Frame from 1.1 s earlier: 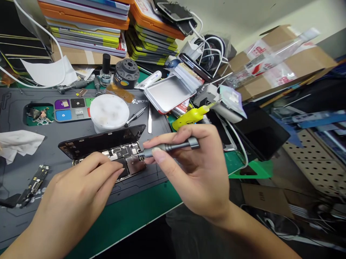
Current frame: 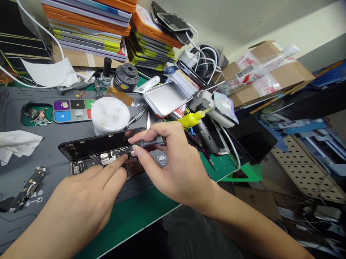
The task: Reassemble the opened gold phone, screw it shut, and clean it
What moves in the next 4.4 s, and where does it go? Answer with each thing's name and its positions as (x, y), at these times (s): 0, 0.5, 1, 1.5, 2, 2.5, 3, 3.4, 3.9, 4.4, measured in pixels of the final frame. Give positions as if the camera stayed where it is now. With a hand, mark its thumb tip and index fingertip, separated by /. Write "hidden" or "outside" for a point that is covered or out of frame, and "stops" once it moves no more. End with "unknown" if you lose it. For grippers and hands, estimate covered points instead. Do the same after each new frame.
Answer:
grey precision screwdriver: (149, 143) (145, 146) (143, 146) (143, 144) (142, 144) (141, 145) (141, 145) (147, 143) (149, 141) (143, 143)
left hand: (103, 186)/(124, 179) (103, 185)/(126, 174) (105, 185)/(126, 171) (100, 186)/(125, 172) (102, 188)/(126, 174) (104, 190)/(126, 178) (107, 190)/(126, 178) (105, 191)/(125, 179) (108, 189)/(126, 176) (109, 189)/(127, 175)
right hand: (138, 152)/(143, 142) (141, 148)/(134, 148) (144, 147)/(135, 146) (142, 148)/(132, 145) (143, 147)/(136, 146) (145, 149)/(136, 148) (145, 150)/(137, 148) (152, 146)/(149, 141) (145, 148)/(151, 143) (141, 147)/(141, 146)

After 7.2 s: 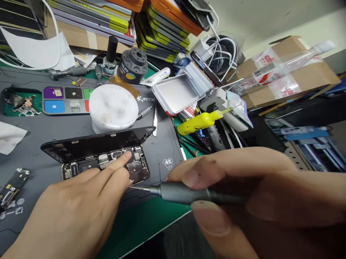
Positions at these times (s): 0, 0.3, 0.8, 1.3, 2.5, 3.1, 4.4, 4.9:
grey precision screwdriver: hidden (193, 192) (193, 191) (196, 155) (150, 146) (144, 146) (141, 144) (146, 147)
left hand: (117, 190)/(129, 175) (114, 190)/(128, 177) (114, 189)/(129, 177) (105, 193)/(130, 179) (105, 195)/(128, 181) (105, 196)/(130, 178) (103, 197)/(128, 181) (99, 195)/(127, 179)

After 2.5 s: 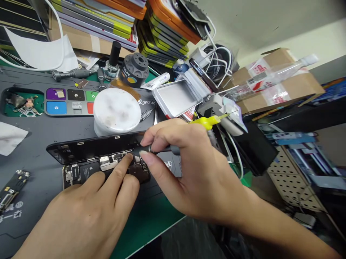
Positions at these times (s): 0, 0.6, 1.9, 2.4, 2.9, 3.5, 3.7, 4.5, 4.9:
grey precision screwdriver: (154, 149) (149, 149) (144, 147) (151, 150) (217, 171) (207, 189) (203, 188) stops
left hand: (106, 198)/(129, 185) (106, 200)/(132, 182) (105, 200)/(129, 184) (101, 199)/(128, 183) (121, 196)/(128, 181) (108, 211)/(127, 191) (108, 210)/(130, 189) (105, 211)/(128, 188) (111, 210)/(127, 189)
right hand: (148, 154)/(149, 159) (145, 154)/(147, 158) (158, 149)/(150, 162) (150, 155)/(142, 157) (194, 174)/(223, 156) (185, 193)/(220, 182) (184, 194)/(217, 183) (182, 192)/(210, 180) (182, 193)/(212, 183)

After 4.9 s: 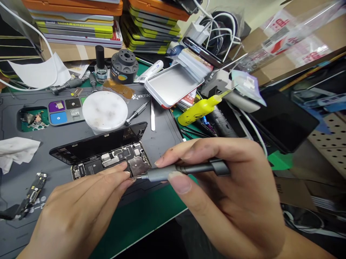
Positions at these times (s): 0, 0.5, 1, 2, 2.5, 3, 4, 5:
grey precision screwdriver: (183, 170) (184, 171) (184, 171) (185, 169) (190, 151) (156, 150) (143, 157) (141, 157)
left hand: (111, 198)/(126, 180) (105, 202)/(126, 181) (107, 200)/(126, 179) (106, 201)/(125, 178) (127, 196)/(132, 179) (114, 195)/(134, 175) (112, 197)/(135, 175) (109, 198)/(134, 174)
right hand: (172, 178)/(185, 165) (171, 178)/(187, 165) (173, 179)/(187, 166) (174, 175)/(189, 163) (175, 159)/(190, 144) (151, 154)/(146, 147) (142, 160)/(139, 167) (133, 163)/(137, 167)

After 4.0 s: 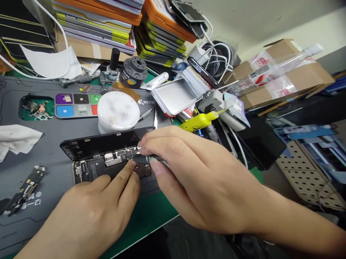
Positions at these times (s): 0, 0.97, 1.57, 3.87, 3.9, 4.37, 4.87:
grey precision screwdriver: (149, 158) (146, 159) (146, 160) (210, 179) stops
left hand: (114, 196)/(137, 176) (110, 197)/(136, 175) (106, 196)/(134, 175) unknown
right hand: (153, 161)/(147, 168) (144, 163)/(145, 167) (158, 160)/(150, 171) unknown

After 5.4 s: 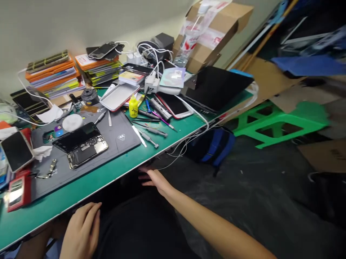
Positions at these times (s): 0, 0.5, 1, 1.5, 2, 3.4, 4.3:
yellow squeeze bottle: (134, 107) (134, 107) (134, 107) (134, 107) (134, 107) (137, 105) (99, 188)
white desk drawer: (116, 186) (159, 196) (198, 249) (198, 249) hidden (142, 170) (142, 170)
small white cleaning wipe: hidden hidden hidden hidden (191, 166) (166, 150) (115, 165)
left hand: (98, 215)/(103, 205) (116, 215)/(119, 202) (157, 195)/(157, 180) (151, 210)/(154, 202) unknown
right hand: (139, 166)/(137, 169) (155, 195)/(155, 203) (193, 164)/(189, 165) (166, 152)/(168, 153) (192, 155)/(190, 157) (165, 151)/(164, 148) (116, 161)/(114, 159)

